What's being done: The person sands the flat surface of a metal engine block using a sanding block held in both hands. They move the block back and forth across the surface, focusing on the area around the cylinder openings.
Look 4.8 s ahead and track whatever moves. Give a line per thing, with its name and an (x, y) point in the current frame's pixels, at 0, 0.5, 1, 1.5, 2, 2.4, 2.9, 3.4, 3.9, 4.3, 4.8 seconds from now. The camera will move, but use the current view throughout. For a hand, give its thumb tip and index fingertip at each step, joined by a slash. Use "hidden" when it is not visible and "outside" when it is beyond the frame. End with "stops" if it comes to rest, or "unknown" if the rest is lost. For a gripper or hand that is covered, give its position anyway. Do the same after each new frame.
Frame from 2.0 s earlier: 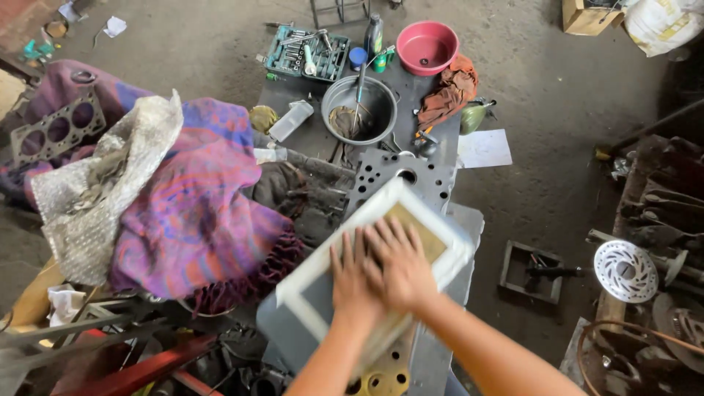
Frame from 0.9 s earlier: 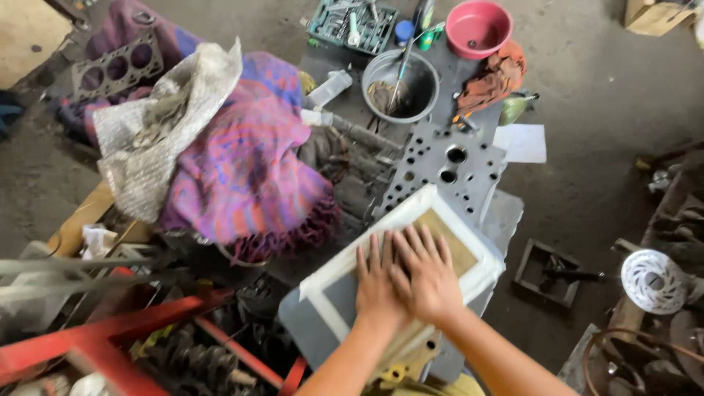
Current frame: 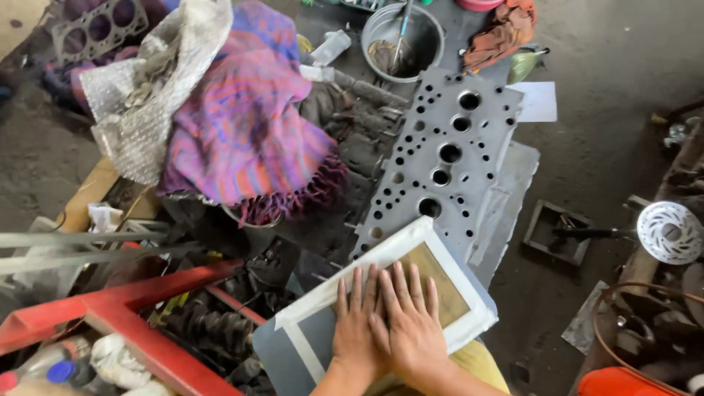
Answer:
flat sanding plate with white tape: (374, 324) (417, 139) (394, 212) (382, 260) (427, 111) (372, 314) (424, 145) (405, 194) (389, 254) (440, 91) (368, 324)
left hand: (393, 315)/(389, 272) (438, 129)/(432, 92) (416, 210)/(413, 172) (408, 254)/(399, 213) (441, 94)/(439, 60) (390, 302)/(387, 260) (438, 140)/(431, 104) (423, 188)/(420, 149) (410, 247)/(403, 206) (458, 93)/(447, 50) (388, 316)/(382, 275)
right hand: (372, 310)/(384, 266) (419, 115)/(426, 85) (396, 197)/(406, 161) (383, 244)/(390, 207) (428, 82)/(437, 50) (367, 298)/(382, 253) (421, 126)/(429, 98) (403, 177)/(413, 142) (387, 239)/(397, 202) (437, 71)/(444, 42) (363, 318)/(379, 272)

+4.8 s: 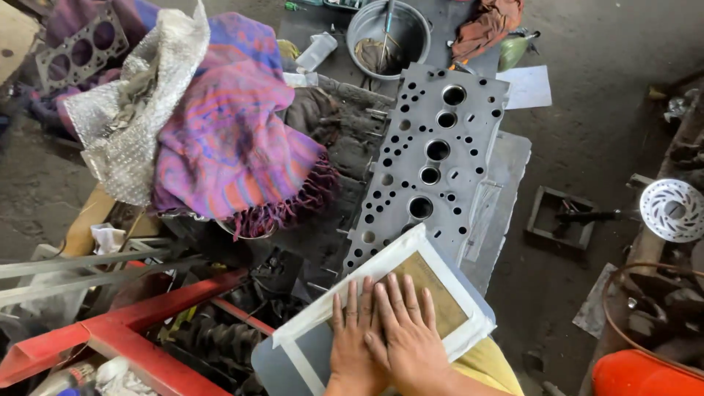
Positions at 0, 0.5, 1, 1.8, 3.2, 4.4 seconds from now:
flat sanding plate with white tape: (373, 332) (426, 108) (395, 256) (427, 91) (405, 203) (395, 245)
left hand: (393, 322)/(384, 282) (440, 110)/(432, 70) (412, 250)/(410, 213) (446, 91)/(437, 47) (419, 197)/(416, 160) (410, 237)/(407, 198)
right hand: (368, 327)/(380, 280) (418, 95)/(428, 63) (390, 245)/(403, 205) (426, 67)/(434, 38) (399, 189)/(409, 150) (390, 231)/(401, 191)

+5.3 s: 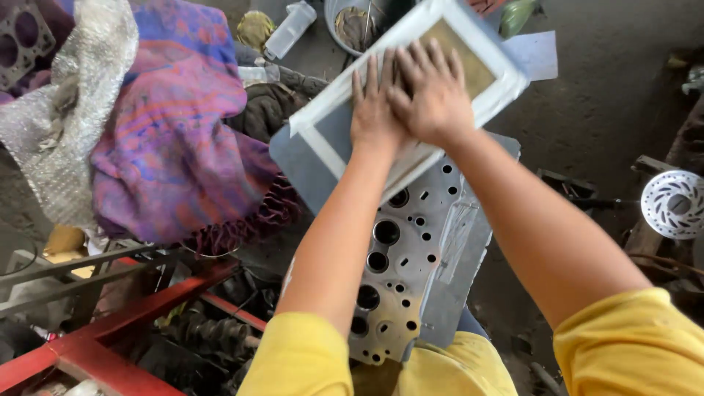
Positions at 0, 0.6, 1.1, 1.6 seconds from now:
flat sanding plate with white tape: (398, 106) (360, 288) (401, 99) (351, 336)
left hand: (417, 101)/(404, 56) (381, 278)/(370, 236) (424, 94)/(409, 49) (365, 328)/(359, 291)
right hand: (390, 91)/(399, 48) (352, 275)/(362, 230) (392, 83)/(404, 41) (340, 335)/(354, 287)

